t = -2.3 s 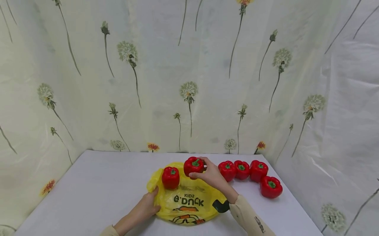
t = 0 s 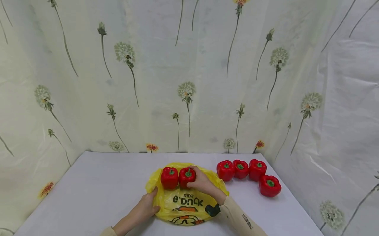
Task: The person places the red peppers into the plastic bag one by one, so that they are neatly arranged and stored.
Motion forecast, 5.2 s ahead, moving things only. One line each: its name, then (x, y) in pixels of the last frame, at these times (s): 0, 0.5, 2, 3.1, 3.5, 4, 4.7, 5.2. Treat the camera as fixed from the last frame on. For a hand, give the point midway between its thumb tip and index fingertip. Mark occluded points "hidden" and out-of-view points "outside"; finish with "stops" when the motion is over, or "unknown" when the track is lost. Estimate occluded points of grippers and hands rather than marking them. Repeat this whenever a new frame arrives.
right hand: (194, 174) (196, 174) (207, 175) (232, 159) (236, 158) (237, 159) (235, 161) (232, 163)

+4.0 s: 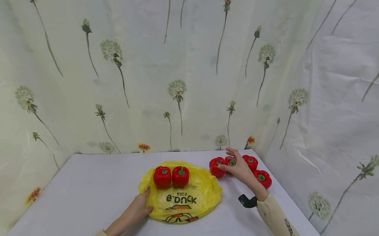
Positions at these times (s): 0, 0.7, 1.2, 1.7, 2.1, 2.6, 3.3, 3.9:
right hand: (229, 155) (227, 158) (224, 160) (223, 164) stops

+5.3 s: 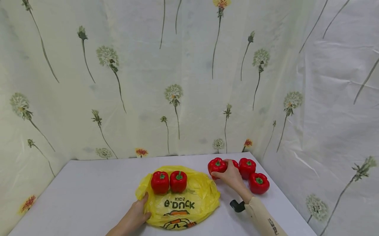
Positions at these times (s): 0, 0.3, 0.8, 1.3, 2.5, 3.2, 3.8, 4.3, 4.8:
red bell pepper: (217, 167) (219, 164) (221, 160) (214, 160) (199, 176) (198, 180) stops
left hand: (158, 201) (158, 201) (158, 201) (158, 201) (165, 193) stops
right hand: (225, 166) (227, 162) (229, 157) (223, 158) (208, 171) (207, 175) stops

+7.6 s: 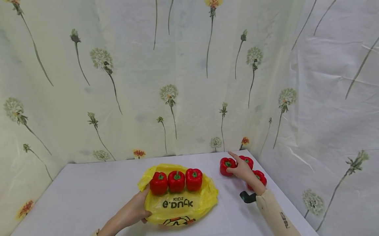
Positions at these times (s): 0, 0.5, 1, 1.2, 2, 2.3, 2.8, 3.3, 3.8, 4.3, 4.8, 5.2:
red bell pepper: (248, 162) (248, 162) (248, 162) (245, 162) (236, 149) stops
right hand: (234, 158) (231, 161) (232, 161) (231, 162) (229, 166) (228, 167) (227, 168) (227, 168) (227, 167) (227, 167) (227, 165) (226, 163)

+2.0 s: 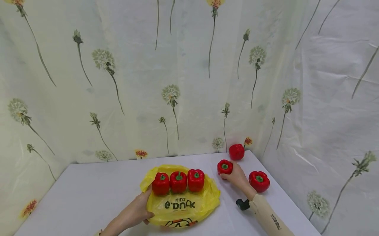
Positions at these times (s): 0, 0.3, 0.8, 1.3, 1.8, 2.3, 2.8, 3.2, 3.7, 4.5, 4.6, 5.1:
red bell pepper: (224, 168) (224, 169) (223, 170) (224, 170) (223, 170) (223, 170) (224, 169) (222, 167) (220, 166) (214, 167) (212, 167) (196, 170)
right hand: (232, 166) (230, 167) (230, 168) (229, 168) (229, 168) (229, 168) (230, 166) (228, 164) (226, 162) (220, 163) (218, 163) (202, 167)

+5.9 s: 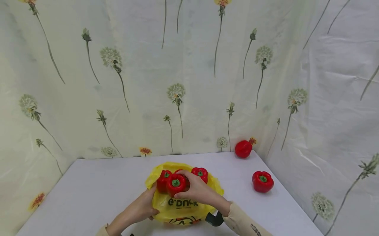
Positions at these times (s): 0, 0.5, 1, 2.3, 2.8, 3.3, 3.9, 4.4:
red bell pepper: (176, 185) (170, 193) (167, 197) (166, 202) stops
right hand: (183, 182) (176, 190) (174, 194) (179, 197) (188, 193) (196, 190) (214, 181) (228, 179)

